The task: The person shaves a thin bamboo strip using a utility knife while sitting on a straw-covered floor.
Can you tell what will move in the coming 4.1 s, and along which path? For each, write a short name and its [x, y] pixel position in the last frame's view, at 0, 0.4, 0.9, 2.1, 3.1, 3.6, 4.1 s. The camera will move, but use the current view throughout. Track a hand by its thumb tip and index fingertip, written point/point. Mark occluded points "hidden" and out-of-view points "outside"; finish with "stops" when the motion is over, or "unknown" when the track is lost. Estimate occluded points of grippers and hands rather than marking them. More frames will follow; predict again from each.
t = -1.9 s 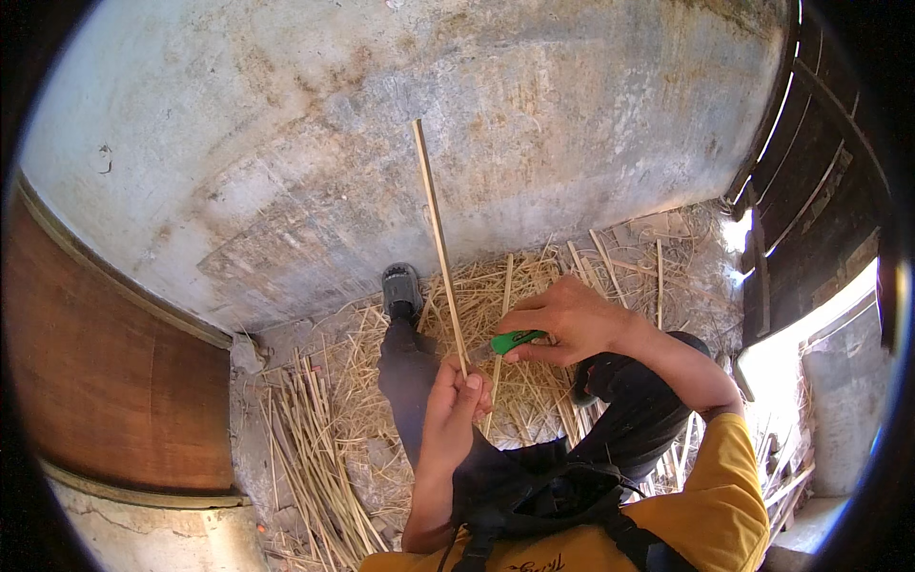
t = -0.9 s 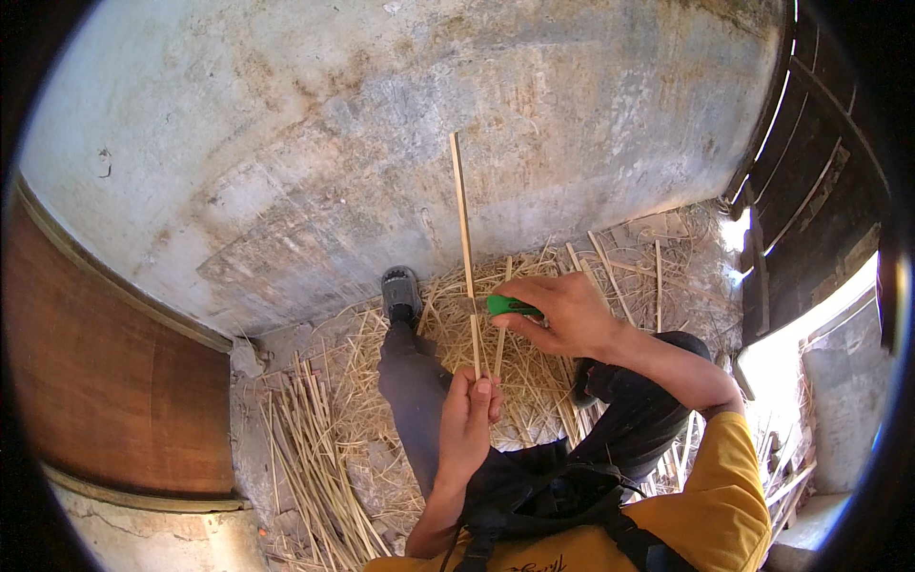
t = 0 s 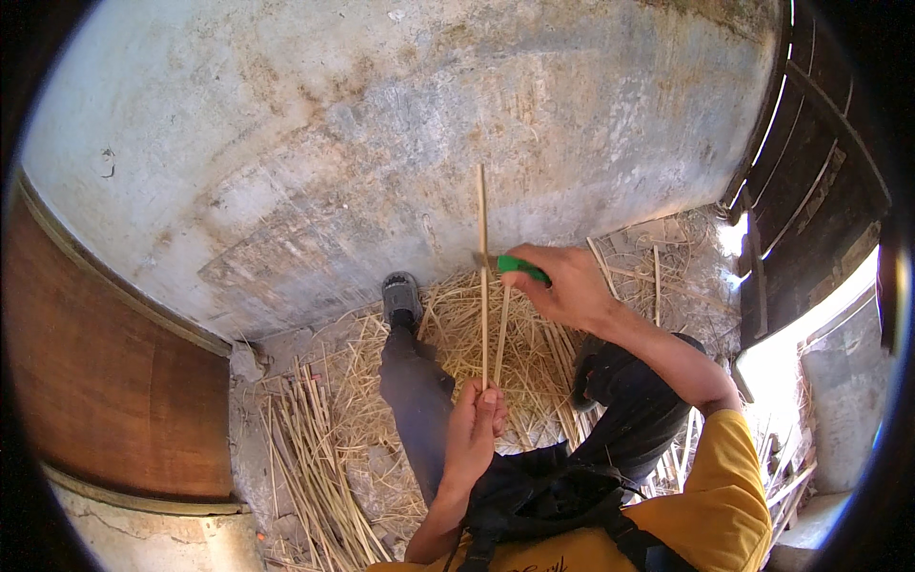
thin bamboo strip: [485, 279] [504, 295] [474, 309] [444, 340] [459, 326] [472, 262] [468, 261]
green utility knife: [515, 266] [537, 213] [549, 194] [513, 288] [518, 285] [487, 334] [483, 341]
left hand: [493, 390]/[498, 397] [497, 400]/[501, 408] [475, 404]/[488, 413] [479, 357]/[473, 347] [413, 381]/[411, 372] [451, 378]/[458, 377] [460, 377]/[468, 371]
right hand: [511, 276]/[512, 257] [529, 227]/[533, 215] [543, 202]/[549, 197] [492, 323]/[481, 295] [519, 309]/[512, 289] [491, 352]/[487, 321] [489, 360]/[487, 331]

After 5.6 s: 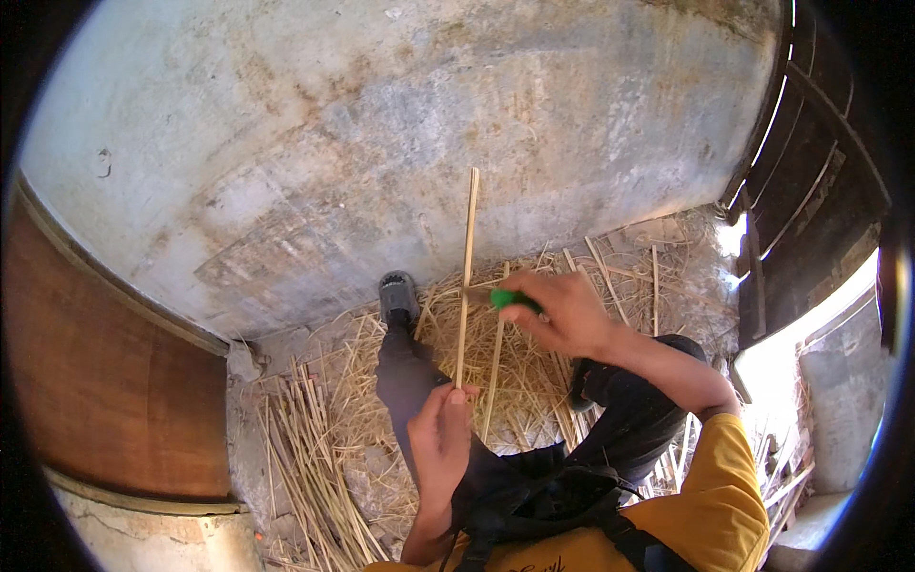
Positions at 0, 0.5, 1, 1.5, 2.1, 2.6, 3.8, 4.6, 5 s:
thin bamboo strip: [466, 280] [466, 273] [461, 274] [459, 277] [495, 331] [503, 319] [473, 286] [459, 283] [458, 285]
green utility knife: [505, 297] [483, 343] [485, 340] [485, 332] [558, 184] [547, 245] [495, 331] stops
left hand: [456, 393]/[471, 391] [459, 388]/[468, 383] [455, 388]/[463, 385] [454, 391]/[458, 388] [466, 429]/[471, 427] [471, 414]/[492, 414] [468, 373]/[477, 364] [461, 373]/[471, 366] [458, 374]/[468, 369]
right hand: [507, 305]/[510, 283] [489, 360]/[489, 332] [490, 359]/[490, 330] [488, 350]/[488, 323] [551, 190]/[551, 190] [514, 262]/[505, 255] [498, 349]/[498, 321] stops

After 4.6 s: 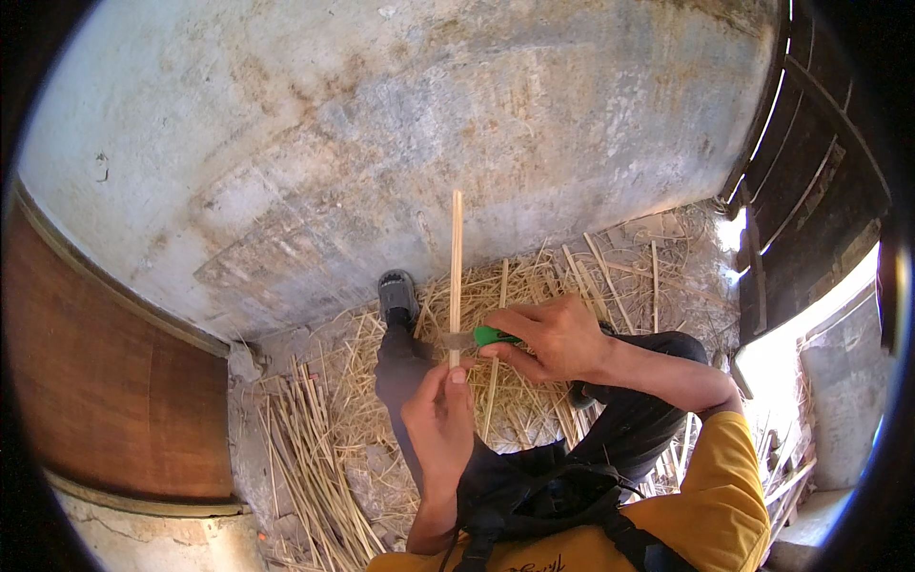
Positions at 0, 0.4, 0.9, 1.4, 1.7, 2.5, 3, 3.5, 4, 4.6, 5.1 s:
thin bamboo strip: [456, 282] [455, 284] [457, 288] [459, 298] [498, 342] [495, 340] [498, 333] [497, 332] [467, 302] [454, 290] [453, 294]
green utility knife: [488, 336] [488, 333] [487, 328] [491, 306] [570, 173] [544, 244] [556, 240] [555, 244] [504, 301] [482, 346] [480, 341]
left hand: [459, 372]/[469, 365] [455, 373]/[466, 368] [455, 376]/[467, 372] [457, 382]/[469, 381] [478, 415]/[488, 417] [486, 396]/[484, 381] [483, 397]/[490, 385] [481, 400]/[491, 388] [464, 385]/[476, 384] [460, 377]/[472, 378] [458, 379]/[468, 381]
right hand: [491, 354]/[492, 324] [490, 351]/[491, 323] [490, 346]/[490, 320] [494, 316]/[497, 290] [557, 190]/[560, 188] [513, 284]/[502, 272] [517, 278]/[518, 260] [521, 271]/[517, 253] [506, 316]/[507, 287] [487, 365]/[489, 336] [484, 357]/[485, 330]

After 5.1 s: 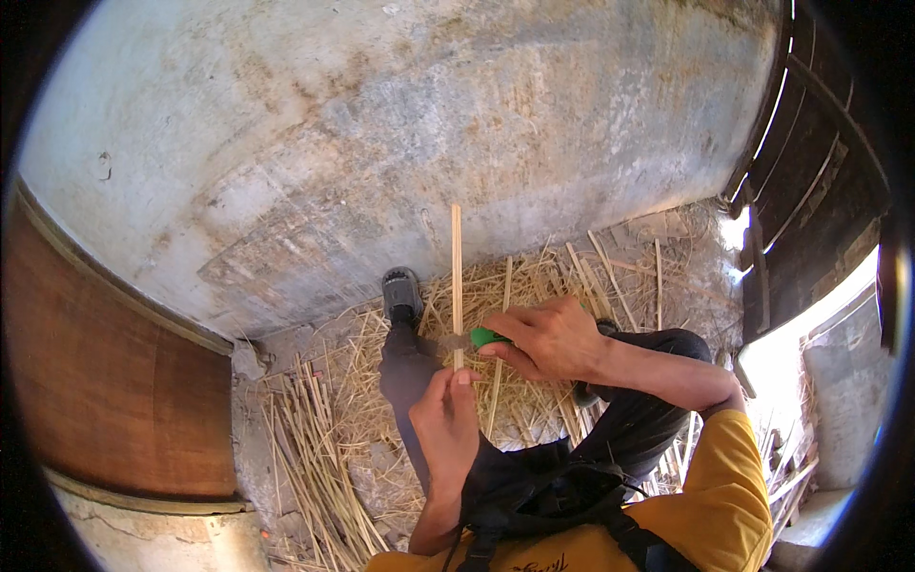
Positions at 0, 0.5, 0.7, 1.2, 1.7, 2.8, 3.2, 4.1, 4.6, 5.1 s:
thin bamboo strip: [457, 290] [473, 317] [469, 331] [502, 324] [502, 322] [477, 311] [473, 315] [479, 346] [479, 335] [463, 319]
green utility knife: [485, 337] [509, 253] [565, 182] [536, 249] [539, 257] [504, 318] [502, 312] [534, 246] [536, 268] [486, 343]
left hand: [462, 376]/[472, 378] [469, 393]/[476, 396] [470, 409]/[482, 410] [486, 403]/[496, 399] [485, 384]/[475, 369] [466, 377]/[468, 363] [465, 380]/[464, 363] [465, 399]/[480, 392] [474, 387]/[483, 378] [461, 375]/[470, 366]
right hand: [489, 353]/[490, 326] [512, 261]/[520, 242] [557, 194]/[562, 192] [504, 286]/[497, 274] [509, 290]/[496, 279] [504, 340]/[504, 306] [502, 333]/[503, 300] [512, 274]/[504, 267] [506, 293]/[500, 283] [491, 364]/[494, 335]

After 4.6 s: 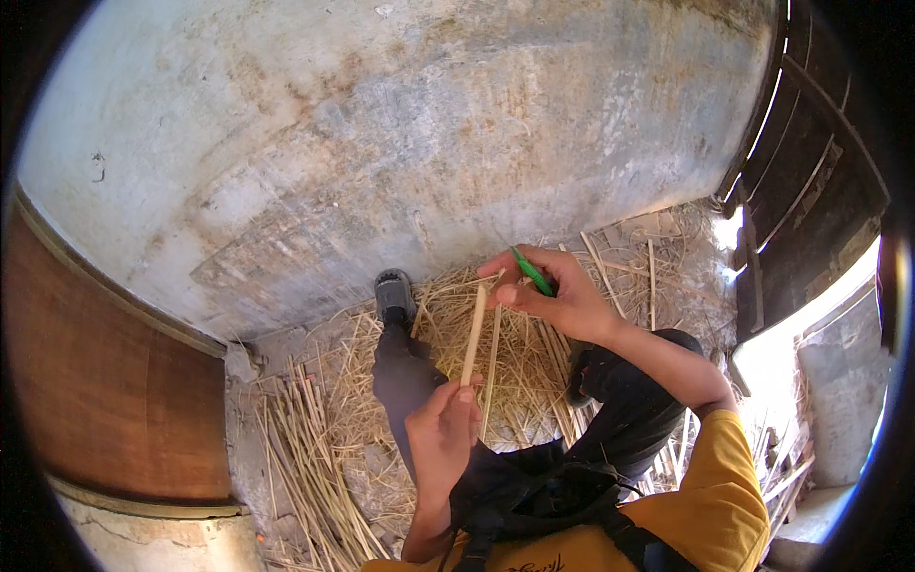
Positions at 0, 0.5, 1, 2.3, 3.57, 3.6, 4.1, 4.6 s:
thin bamboo strip: [473, 337] [457, 321] [457, 331] [464, 347] [369, 267] [380, 266] [449, 235] [447, 238]
green utility knife: [530, 270] [480, 345] [498, 300] [509, 268] [529, 275] [528, 276] [508, 308] [486, 345]
left hand: [468, 390]/[477, 380] [455, 377]/[464, 368] [454, 383]/[460, 374] [449, 395]/[470, 388] [464, 375]/[476, 344] [471, 377]/[483, 347] [467, 368]/[492, 368] [462, 376]/[481, 379]
right hand: [500, 296]/[494, 285] [485, 366]/[488, 337] [497, 328]/[507, 301] [484, 293]/[475, 285] [489, 310]/[478, 289] [486, 315]/[475, 290] [497, 332]/[489, 301] [496, 364]/[484, 331]

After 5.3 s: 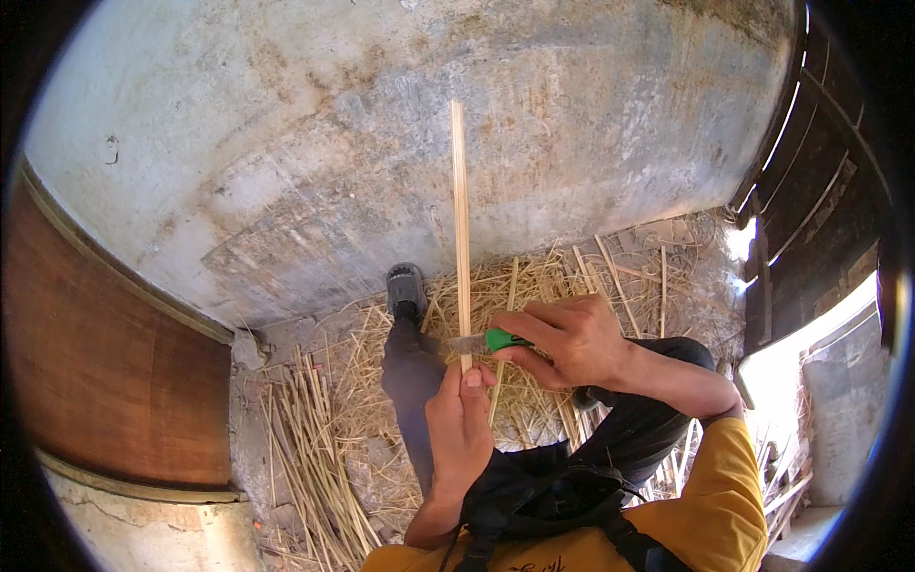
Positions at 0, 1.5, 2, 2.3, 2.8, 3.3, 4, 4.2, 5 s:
thin bamboo strip: [462, 237] [452, 258] [453, 259] [456, 262] [460, 280] [447, 283] [453, 257] [449, 253] [452, 263]
green utility knife: [499, 339] [492, 357] [491, 347] [490, 341] [492, 296] [521, 238] [489, 355] [489, 355] [488, 338]
left hand: [473, 370]/[487, 382] [472, 386]/[490, 392] [472, 383]/[485, 395] [469, 382]/[483, 395] [472, 395]/[484, 406] [458, 389]/[477, 395] [459, 382]/[484, 377] [462, 383]/[484, 375] [466, 388]/[481, 394]
right hand: [505, 359]/[498, 322] [497, 374]/[493, 342] [493, 369]/[496, 337] [491, 363]/[494, 332] [498, 298]/[504, 275] [515, 253]/[520, 241] [490, 375]/[483, 342] [491, 372]/[485, 339] [487, 358]/[488, 326]

